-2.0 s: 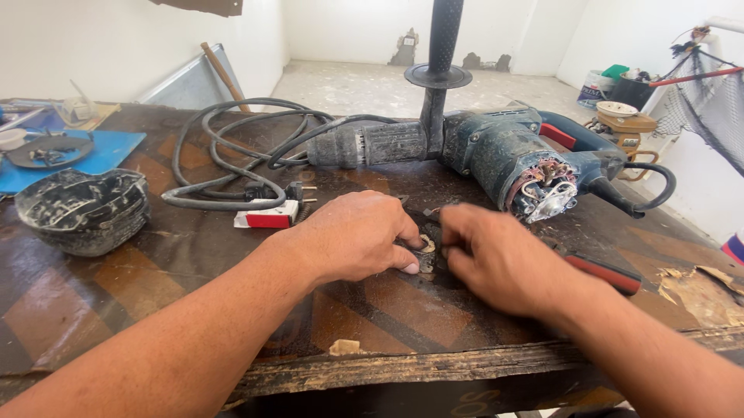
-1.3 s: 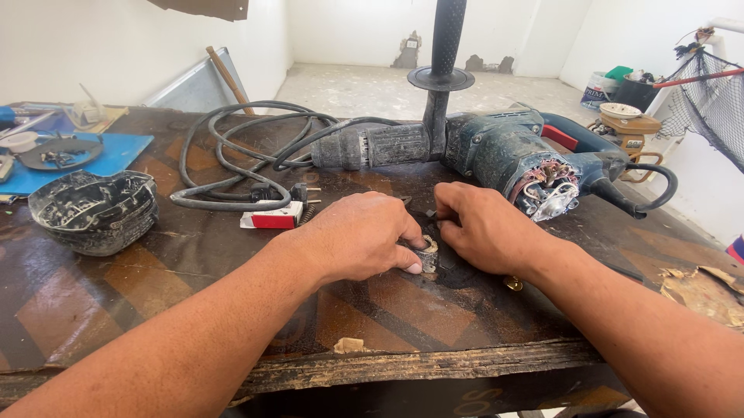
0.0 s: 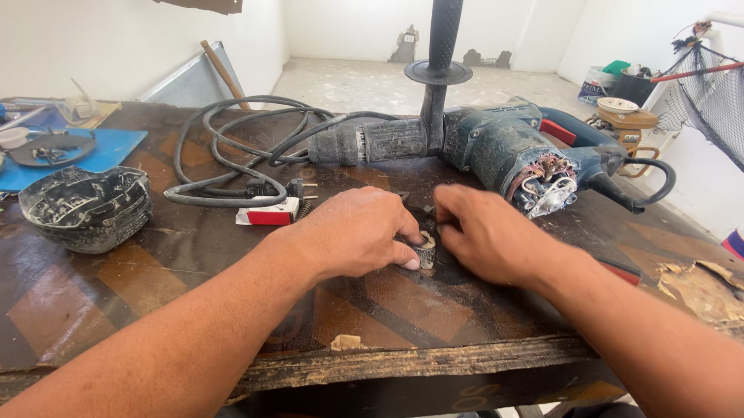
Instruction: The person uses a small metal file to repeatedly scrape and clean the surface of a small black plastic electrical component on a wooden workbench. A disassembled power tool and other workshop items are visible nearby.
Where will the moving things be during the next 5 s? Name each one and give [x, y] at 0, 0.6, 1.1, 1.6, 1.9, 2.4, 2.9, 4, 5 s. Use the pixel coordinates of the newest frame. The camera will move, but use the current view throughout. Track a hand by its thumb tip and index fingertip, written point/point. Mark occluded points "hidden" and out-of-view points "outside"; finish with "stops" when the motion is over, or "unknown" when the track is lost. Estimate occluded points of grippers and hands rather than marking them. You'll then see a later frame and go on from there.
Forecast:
right hand: [445, 231]/[450, 223] [447, 238]/[453, 228] [438, 223]/[444, 214] [437, 219]/[442, 210] [462, 260]/[465, 247] [455, 260]/[459, 249] [446, 238]/[452, 228] [441, 226]/[445, 217] [453, 232]/[457, 222]

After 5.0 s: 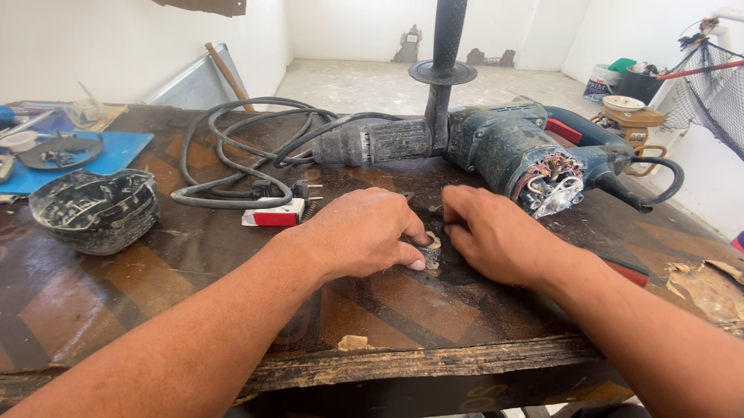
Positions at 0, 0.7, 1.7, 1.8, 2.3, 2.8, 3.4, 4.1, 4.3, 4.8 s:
right hand: [454, 232]/[458, 222] [445, 223]/[449, 215] [456, 242]/[462, 234] [446, 225]/[451, 216] [448, 238]/[453, 230] [452, 255]/[457, 246] [453, 243]/[459, 234] [441, 224]/[447, 217] [453, 251]/[456, 242] [446, 237]/[450, 227]

